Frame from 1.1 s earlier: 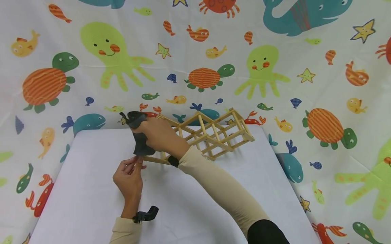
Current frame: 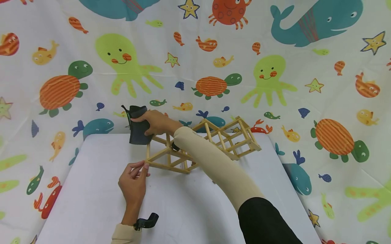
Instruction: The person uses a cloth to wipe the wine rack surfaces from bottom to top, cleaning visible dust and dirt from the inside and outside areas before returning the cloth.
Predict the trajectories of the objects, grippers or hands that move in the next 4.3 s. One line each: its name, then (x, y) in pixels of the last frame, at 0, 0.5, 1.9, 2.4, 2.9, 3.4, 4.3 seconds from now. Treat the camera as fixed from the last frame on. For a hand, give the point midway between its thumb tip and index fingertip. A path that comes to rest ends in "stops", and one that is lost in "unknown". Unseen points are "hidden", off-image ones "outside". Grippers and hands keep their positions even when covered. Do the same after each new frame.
dark gray and green cloth: (140, 125) (143, 109) (144, 115) (146, 110) (145, 110) (150, 115) (140, 138)
right hand: (133, 127) (139, 113) (140, 117) (141, 112) (141, 113) (144, 114) (136, 139)

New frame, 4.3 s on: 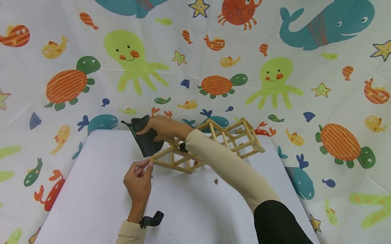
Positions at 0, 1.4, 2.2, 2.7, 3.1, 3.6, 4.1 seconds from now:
dark gray and green cloth: (146, 136) (166, 98) (181, 115) (178, 127) (189, 127) (184, 138) (177, 141)
right hand: (142, 137) (158, 105) (176, 114) (175, 124) (184, 127) (176, 142) (172, 139)

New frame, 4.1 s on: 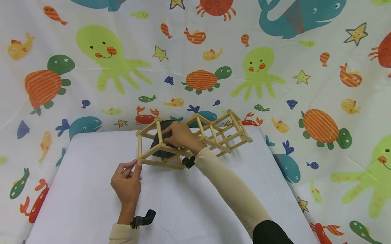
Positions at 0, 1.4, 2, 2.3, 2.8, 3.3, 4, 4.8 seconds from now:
dark gray and green cloth: (164, 139) (240, 123) (242, 123) (241, 128) (246, 122) (225, 111) (219, 125) (222, 115)
left hand: (133, 161) (162, 135) stops
right hand: (158, 137) (236, 124) (238, 123) (236, 128) (241, 122) (220, 115) (220, 130) (217, 119)

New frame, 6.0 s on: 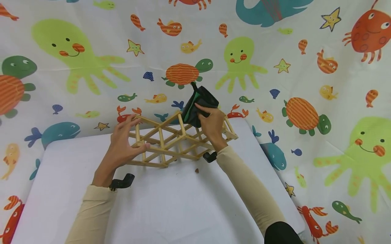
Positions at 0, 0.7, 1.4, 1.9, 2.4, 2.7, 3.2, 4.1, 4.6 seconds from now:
dark gray and green cloth: (199, 106) (196, 121) (171, 134) (174, 136) (176, 137) (175, 136) (188, 130) (156, 118) (151, 123)
right hand: (192, 109) (191, 123) (167, 134) (168, 134) (169, 135) (169, 134) (184, 128) (149, 120) (144, 126)

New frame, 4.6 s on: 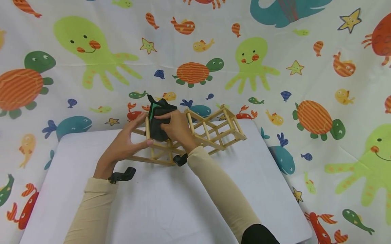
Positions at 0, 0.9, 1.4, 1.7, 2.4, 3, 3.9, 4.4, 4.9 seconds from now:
dark gray and green cloth: (161, 120) (159, 127) (157, 133) (144, 143) (137, 138) (143, 141) (179, 131) (187, 173) (190, 189)
right hand: (153, 122) (152, 126) (150, 135) (140, 142) (133, 137) (141, 139) (178, 132) (186, 173) (189, 188)

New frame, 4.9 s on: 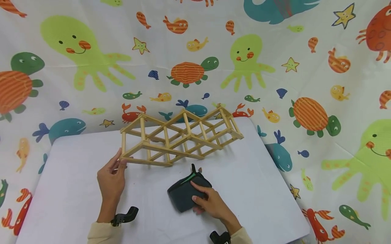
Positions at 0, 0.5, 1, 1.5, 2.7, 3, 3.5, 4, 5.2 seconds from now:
wooden lattice wine rack: (183, 137) (184, 136) (184, 136) (184, 134) (190, 139) (190, 139) (194, 144) (191, 148) (185, 147)
left hand: (119, 153) (124, 145) (138, 141) (136, 129) (154, 123) (174, 132) (172, 125) (171, 122) (160, 155)
right hand: (188, 191) (225, 145) (225, 127) (222, 137) (230, 141) (229, 138) (224, 151) (209, 169) (200, 126)

